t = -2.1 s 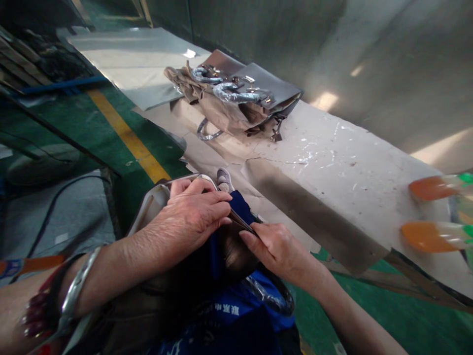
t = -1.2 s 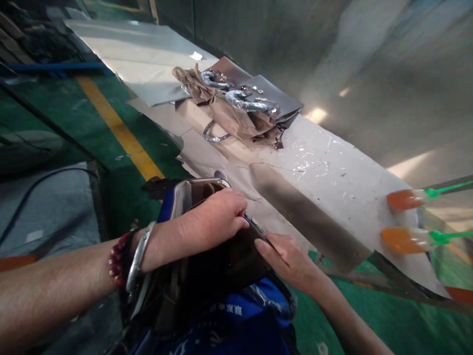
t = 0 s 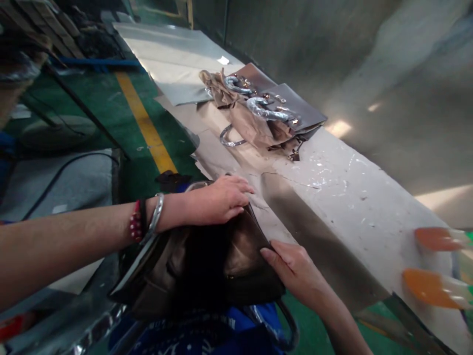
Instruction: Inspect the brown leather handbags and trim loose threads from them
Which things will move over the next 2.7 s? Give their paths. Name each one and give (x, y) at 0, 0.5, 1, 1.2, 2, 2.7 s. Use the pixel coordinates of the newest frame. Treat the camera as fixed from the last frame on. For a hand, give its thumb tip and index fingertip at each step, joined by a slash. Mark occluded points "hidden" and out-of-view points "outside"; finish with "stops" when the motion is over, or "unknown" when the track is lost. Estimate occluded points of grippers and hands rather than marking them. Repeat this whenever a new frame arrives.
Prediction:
brown leather handbag: (203, 251) (208, 251) (202, 258) (199, 258) (204, 261) (209, 261)
left hand: (241, 210)/(239, 215) (239, 205)/(239, 211) (242, 219)/(236, 227) (234, 219)/(228, 223) (242, 215)/(241, 221) (249, 207)/(251, 210)
right hand: (263, 249)/(278, 269) (264, 245)/(277, 263) (269, 242)/(279, 259) stops

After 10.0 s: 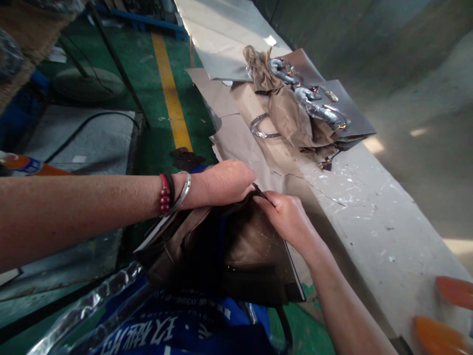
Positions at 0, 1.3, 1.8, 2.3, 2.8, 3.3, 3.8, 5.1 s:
brown leather handbag: (220, 247) (268, 208) (217, 245) (188, 242) (175, 241) (170, 237) (165, 233) (188, 240)
left hand: (253, 186)/(243, 186) (177, 221)/(184, 161) unknown
right hand: (256, 198)/(261, 212) (338, 171)/(323, 201) unknown

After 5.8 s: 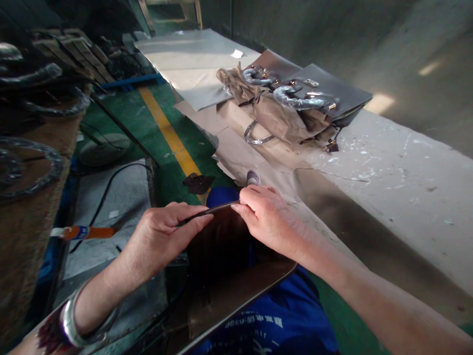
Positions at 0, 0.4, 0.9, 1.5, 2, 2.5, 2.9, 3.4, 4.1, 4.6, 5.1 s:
brown leather handbag: (222, 268) (221, 268) (231, 267) (234, 268) (234, 266) (229, 257) (237, 265) (237, 255) (236, 258) (251, 219) (260, 219)
left hand: (209, 219)/(214, 214) (216, 218)/(217, 221) (220, 214)/(220, 222) (221, 214)/(218, 223) (220, 216)/(217, 225) (212, 206)/(215, 206) (235, 200)/(228, 207) (234, 202)/(228, 206) (233, 204)/(226, 211) (240, 209)/(241, 210) (253, 204)/(255, 212)
right hand: (236, 206)/(245, 215) (232, 208)/(240, 216) (233, 208)/(243, 217) (253, 206)/(257, 212) (250, 203)/(259, 210) (244, 197)/(247, 203) (255, 212)/(262, 214) (268, 205)/(273, 214) (264, 201)/(273, 211) (271, 200)/(263, 203) (277, 207)/(270, 211)

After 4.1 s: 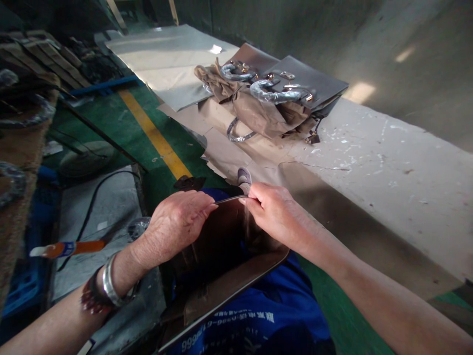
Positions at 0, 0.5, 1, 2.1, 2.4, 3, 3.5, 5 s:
brown leather handbag: (218, 258) (235, 217) (243, 216) (226, 262) (224, 259) (222, 254) (216, 244) (206, 247)
left hand: (213, 204)/(208, 212) (222, 208)/(225, 209) (234, 202)/(239, 210) (241, 207)/(239, 211) (242, 208)/(238, 215) (240, 207)/(236, 214) (238, 202)/(230, 212) (201, 188)/(210, 196)
right hand: (245, 198)/(254, 208) (254, 196)/(246, 200) (260, 203)/(252, 208) (270, 212)/(277, 223) (268, 208)/(276, 218) (263, 205)/(275, 214) (255, 198)/(270, 203) (244, 241)/(262, 237)

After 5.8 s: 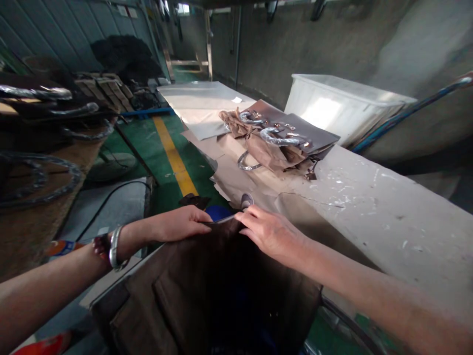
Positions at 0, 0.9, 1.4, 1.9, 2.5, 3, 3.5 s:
brown leather handbag: (214, 296) (220, 277) (223, 288) (217, 297) (217, 302) (223, 297) (216, 298)
left hand: (212, 233)/(215, 239) (222, 221)/(226, 231) (224, 223)/(227, 231) (222, 230)/(226, 238) (225, 239)/(220, 245) (231, 233)/(222, 234) (232, 228)/(234, 233)
right hand: (242, 229)/(237, 224) (241, 221)/(244, 224) (244, 221)/(241, 227) (242, 223)/(246, 227) (242, 224)/(245, 222) (239, 223)/(244, 227) (251, 240)/(253, 238)

